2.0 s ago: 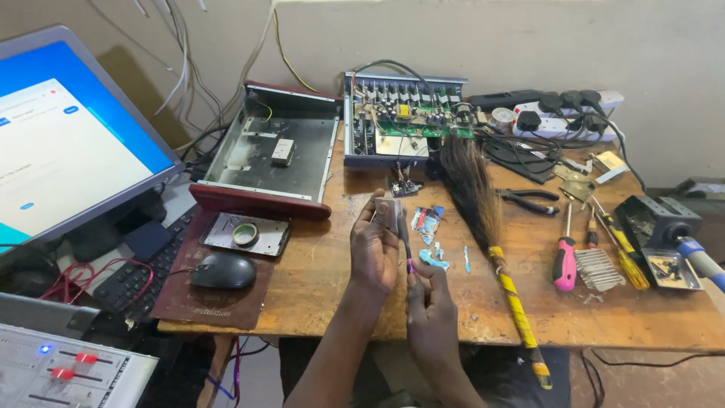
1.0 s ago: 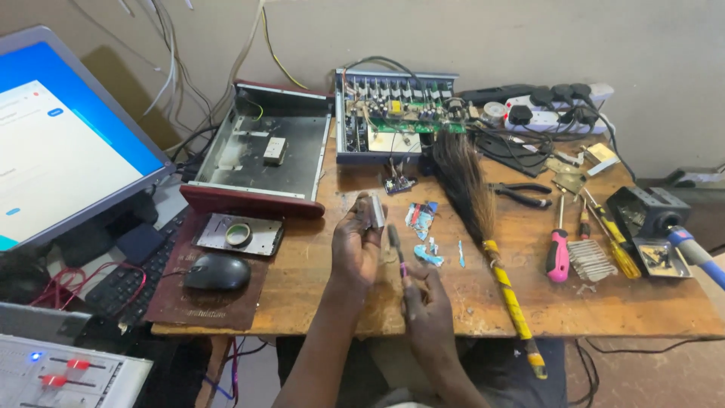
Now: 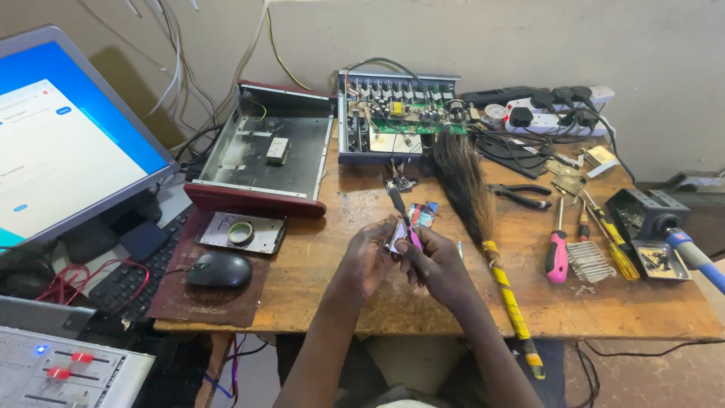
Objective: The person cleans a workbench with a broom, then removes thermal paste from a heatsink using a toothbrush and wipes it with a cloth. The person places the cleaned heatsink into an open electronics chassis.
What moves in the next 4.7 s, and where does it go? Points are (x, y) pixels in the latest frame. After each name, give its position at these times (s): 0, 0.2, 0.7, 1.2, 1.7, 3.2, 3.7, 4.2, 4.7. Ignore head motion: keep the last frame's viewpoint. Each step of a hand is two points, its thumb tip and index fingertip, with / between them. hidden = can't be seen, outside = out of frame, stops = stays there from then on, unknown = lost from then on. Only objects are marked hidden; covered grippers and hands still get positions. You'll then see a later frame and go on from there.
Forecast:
small finned aluminium heatsink: (397, 236) (398, 232) (396, 228) (395, 224) (395, 226) (392, 226) (383, 220) (389, 217) (374, 215)
pink-handled toothbrush: (411, 232) (416, 231) (416, 230) (425, 226) (434, 222) (428, 212) (414, 252) (426, 248) (393, 271)
left hand: (401, 215)/(413, 224) (402, 213)/(412, 223) (396, 208)/(399, 203) (398, 207)/(403, 198) (390, 207)/(395, 201) (389, 212)/(387, 203) (375, 201)/(375, 204) (379, 200)/(381, 204) (364, 197)/(364, 201)
right hand: (398, 243)/(402, 255) (400, 241)/(403, 254) (398, 240)/(404, 248) (405, 244)/(409, 247) (420, 234)/(415, 229) (418, 227)/(408, 227) (417, 261)/(419, 262) (426, 262)/(426, 261) (392, 281)/(393, 289)

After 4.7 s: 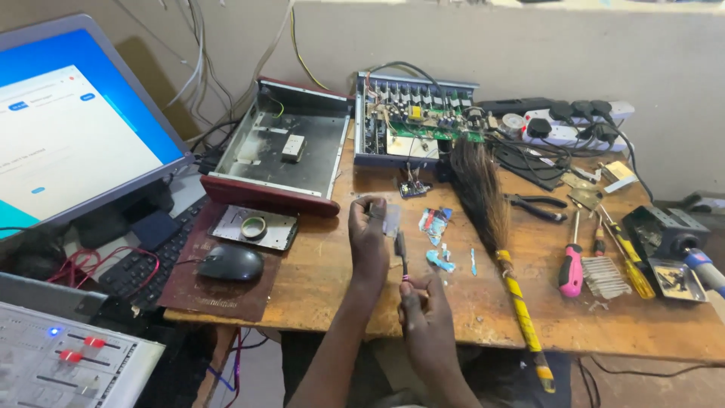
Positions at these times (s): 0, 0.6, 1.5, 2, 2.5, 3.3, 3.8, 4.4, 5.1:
small finned aluminium heatsink: (389, 219) (390, 212) (395, 217) (402, 215) (411, 222) (396, 216) (393, 219) (391, 224) (386, 229)
pink-handled toothbrush: (406, 275) (416, 243) (421, 245) (444, 239) (445, 252) (425, 264) (432, 258) (404, 252) (395, 263)
left hand: (380, 200)/(380, 204) (381, 200)/(380, 201) (376, 200)/(395, 202) (414, 230)/(408, 197) (408, 230)/(421, 204) (371, 194)/(394, 195) (391, 203)/(389, 201) (380, 214)/(404, 193) (372, 215)/(396, 190)
right hand: (404, 286)/(404, 293) (417, 256)/(417, 251) (421, 258)/(420, 257) (444, 249)/(443, 246) (447, 264)/(445, 263) (427, 276)/(425, 276) (435, 268)/(435, 266) (405, 263)/(407, 268) (398, 269)/(403, 285)

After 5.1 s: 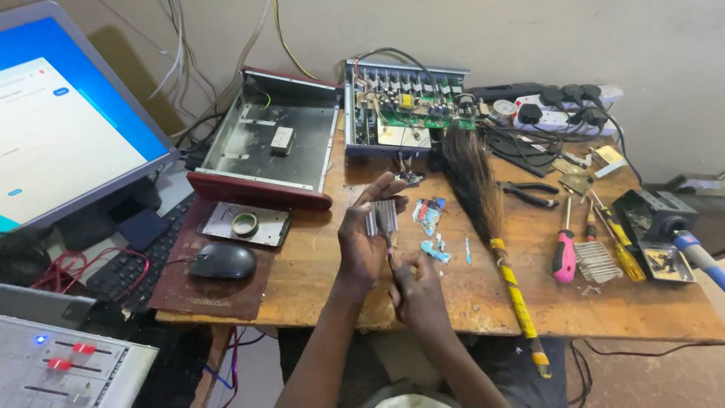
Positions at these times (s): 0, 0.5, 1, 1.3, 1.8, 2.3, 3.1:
small finned aluminium heatsink: (381, 218) (389, 237) (366, 227) (362, 193) (373, 191) (377, 199) hidden
pink-handled toothbrush: (391, 252) (419, 248) (512, 230) (579, 253) (589, 263) (481, 255) (449, 283)
hair hand broom with yellow handle: (496, 243) (496, 243) (499, 237) (558, 233) (557, 234) (455, 265) (429, 289)
left hand: (367, 203)/(390, 178) (401, 245)/(383, 193) (382, 241)/(378, 212) (345, 184)/(353, 174) (353, 181)/(367, 169) (358, 186)/(373, 174) (361, 182)/(385, 172)
right hand: (394, 257)/(400, 273) (425, 255)/(430, 267) (478, 253)/(509, 248) (540, 244)/(548, 250) (559, 267)/(523, 229) (465, 274)/(456, 286) (434, 301)/(431, 316)

